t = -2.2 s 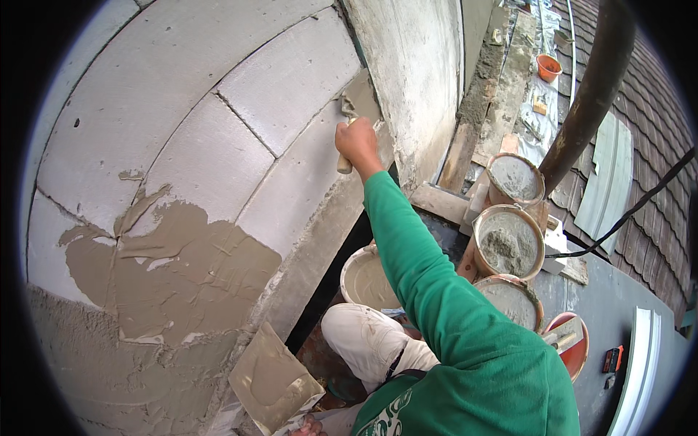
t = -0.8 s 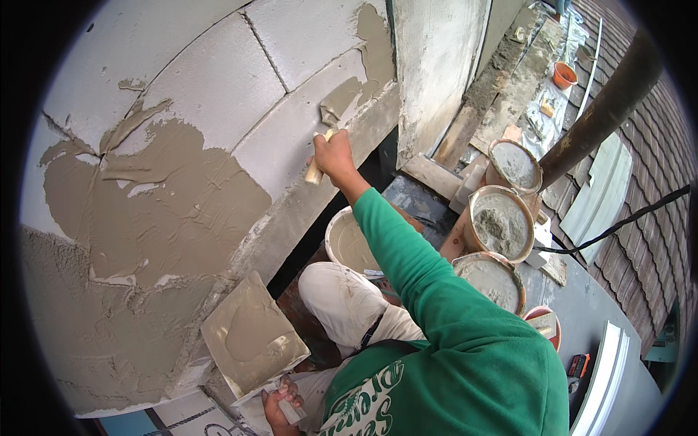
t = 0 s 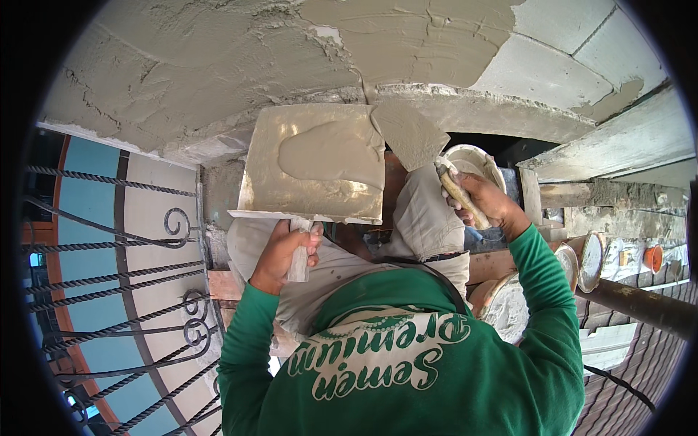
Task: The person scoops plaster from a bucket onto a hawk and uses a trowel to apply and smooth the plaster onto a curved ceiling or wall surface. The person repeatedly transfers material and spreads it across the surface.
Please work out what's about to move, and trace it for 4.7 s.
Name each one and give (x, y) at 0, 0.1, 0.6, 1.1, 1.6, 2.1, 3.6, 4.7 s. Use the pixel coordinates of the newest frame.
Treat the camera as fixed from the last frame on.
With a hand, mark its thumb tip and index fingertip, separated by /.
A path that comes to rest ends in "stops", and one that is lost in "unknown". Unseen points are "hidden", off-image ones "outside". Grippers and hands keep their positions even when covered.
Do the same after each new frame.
wooden-handled trowel: (421, 147) (406, 161) (375, 173) (392, 175) (562, 101) (633, 102) hidden hidden
square plastering hawk: (314, 166) (311, 170) (310, 169) (278, 151) (252, 146) (252, 149) (262, 144) (265, 141)
left hand: (312, 239)/(317, 223) (311, 240)/(315, 225) (322, 241)/(323, 226) (283, 232)/(290, 213) (250, 216)/(258, 209) (246, 209)/(258, 208) (255, 205)/(261, 205) (253, 206)/(262, 205)
right hand: (452, 171)/(447, 196) (440, 182)/(436, 209) (406, 192)/(400, 224) (419, 199)/(410, 236) (542, 153)/(521, 144) (613, 106)/(606, 102) unknown

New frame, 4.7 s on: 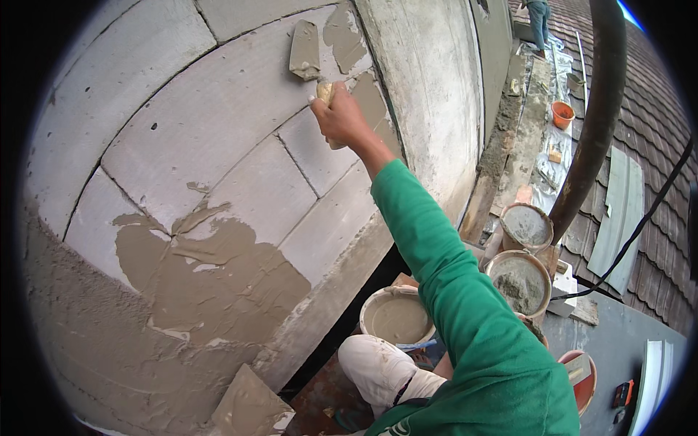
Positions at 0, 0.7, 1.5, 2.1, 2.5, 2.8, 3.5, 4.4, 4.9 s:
wooden-handled trowel: (306, 63) (308, 173) (305, 377) (328, 411) (324, 408) (300, 332) (384, 219) (372, 192) (369, 174)
square plastering hawk: (251, 407) (265, 405) (286, 424) (281, 429) (275, 428) (271, 427) (267, 427) (272, 412) (269, 416)
right hand: (318, 95)/(337, 91) (333, 217)/(317, 220) (318, 362)/(341, 367) (338, 394)/(359, 397) (338, 393)/(357, 404) (342, 359)/(334, 374) (369, 250)/(372, 250) (359, 225)/(371, 224) (363, 202)/(367, 203)

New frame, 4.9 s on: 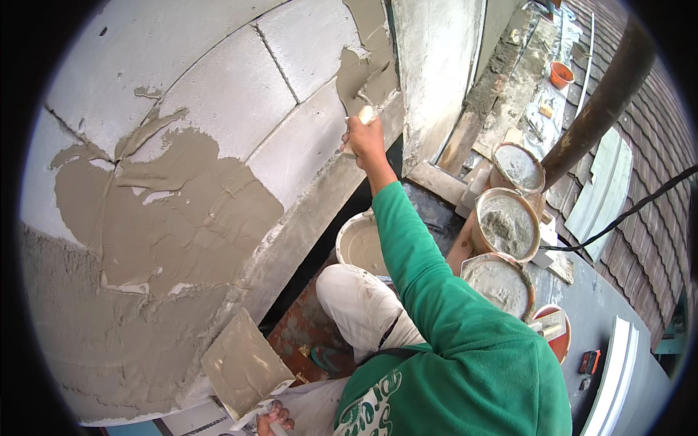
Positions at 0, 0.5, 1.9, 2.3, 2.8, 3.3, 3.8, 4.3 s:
wooden-handled trowel: (358, 87) (352, 63) (251, 286) (254, 333) (277, 355) (262, 342) (258, 298) (294, 352)
square plastering hawk: (245, 367) (250, 365) (257, 372) (264, 382) (264, 386) (257, 386) (263, 392) (264, 389)
left hand: (269, 414)/(271, 405) (272, 408)/(275, 398) (296, 415)/(287, 399) (304, 420)/(296, 404) (300, 418)/(296, 407) (295, 415)/(290, 405) (302, 430)/(294, 413) (301, 418)/(298, 409)
right hand: (348, 118)/(352, 119) (328, 99)/(339, 98) (294, 297)/(293, 294) (274, 318)/(283, 302) (269, 327)/(268, 312) (268, 319)/(273, 305) (265, 278)/(288, 277) (300, 338)/(329, 335)

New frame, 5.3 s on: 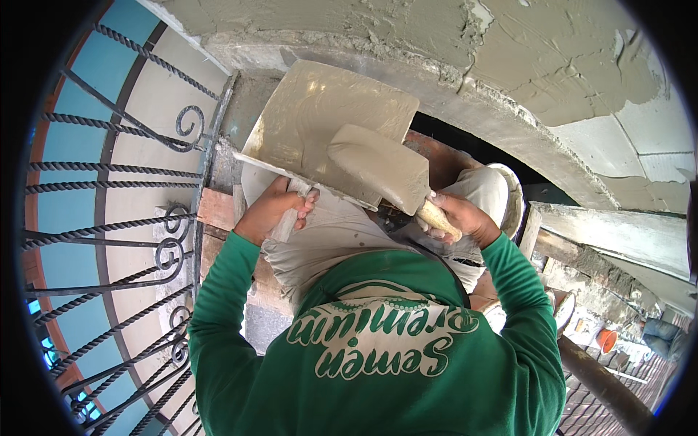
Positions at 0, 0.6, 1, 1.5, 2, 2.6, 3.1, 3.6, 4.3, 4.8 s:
wooden-handled trowel: (395, 178) (603, 162) (580, 176) (606, 166) (604, 150) (585, 144) (590, 100) (546, 103) (572, 153) (524, 219)
square plastering hawk: (327, 133) (283, 115) (272, 115) (262, 115) (273, 115) (272, 118) (280, 114) (276, 119) (283, 124) (325, 119)
left hand: (304, 204)/(314, 178) (265, 187)/(270, 165) (256, 185)/(258, 178) (244, 175)/(251, 173) (254, 179)/(257, 175) (255, 184)/(257, 180) (260, 181)/(263, 174) (256, 191)/(260, 183) (262, 203)/(265, 184) (293, 207)/(294, 179)
right hand: (430, 192)/(420, 224) (565, 174)/(560, 166) (547, 172)/(545, 170) (585, 151)/(581, 157) (568, 138)/(566, 141) (552, 123)/(550, 131) (541, 99)/(552, 115) (507, 80)/(512, 96) (533, 164)/(547, 159) (528, 237)/(529, 238)

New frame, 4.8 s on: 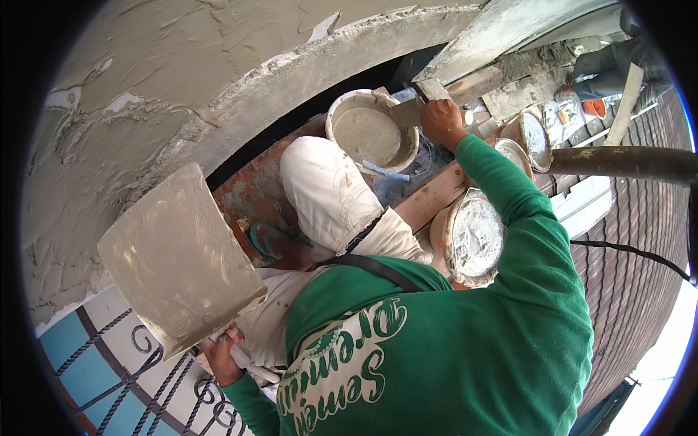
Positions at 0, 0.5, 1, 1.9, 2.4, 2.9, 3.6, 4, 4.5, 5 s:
wooden-handled trowel: (408, 112) (380, 137) (379, 148) (435, 99) (411, 87) (394, 99) (241, 106) (297, 107) (214, 132) (252, 205)
square plastering hawk: (181, 262) (181, 269) (201, 243) (285, 159) (340, 140) (295, 159) (226, 214) (201, 240) (205, 261) (202, 268)
left hand: (230, 333)/(213, 314) (233, 340)/(217, 324) (250, 322)/(240, 307) (337, 231)/(324, 212) (367, 219)/(367, 211) (324, 274)/(314, 230) (274, 304)/(254, 265) (254, 314)/(240, 290) (253, 333)/(236, 303) (249, 329)/(238, 302)
right hand: (428, 122)/(431, 120) (403, 140)/(402, 133) (402, 150)/(403, 141) (474, 101)/(474, 102) (463, 115)/(462, 87) (425, 101)/(419, 82) (340, 114)/(347, 122) (374, 110)/(360, 75) (259, 114)/(279, 139) (280, 191)/(303, 211)

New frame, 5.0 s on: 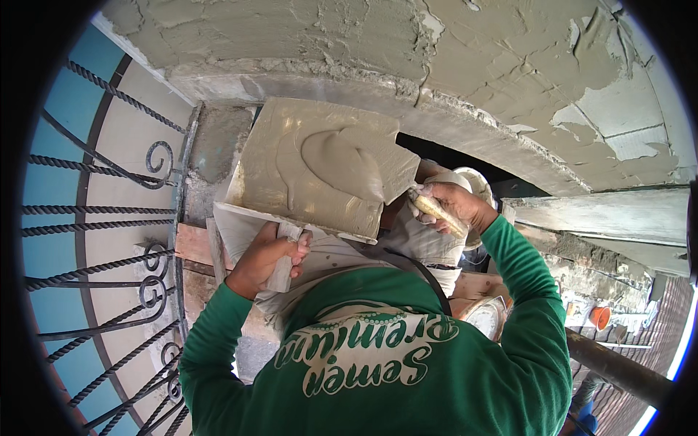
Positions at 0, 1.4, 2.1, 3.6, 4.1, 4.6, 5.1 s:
wooden-handled trowel: (390, 174) (605, 163) (669, 127) (616, 170) (570, 110) (532, 112) (526, 118)
square plastering hawk: (313, 169) (215, 134) (222, 120) (224, 133) (244, 122) (232, 135) (241, 134)
left hand: (297, 249)/(305, 222) (207, 190)/(222, 187) (207, 177)/(222, 176) (210, 201)/(221, 194) (223, 190)/(238, 179) (217, 210)/(228, 194) (226, 214)/(231, 208)
right hand: (422, 187)/(417, 213) (582, 162)/(576, 155) (650, 112)/(644, 113) (597, 167)/(596, 167) (538, 124)/(551, 129) (503, 104)/(505, 112) (496, 112)/(499, 113)

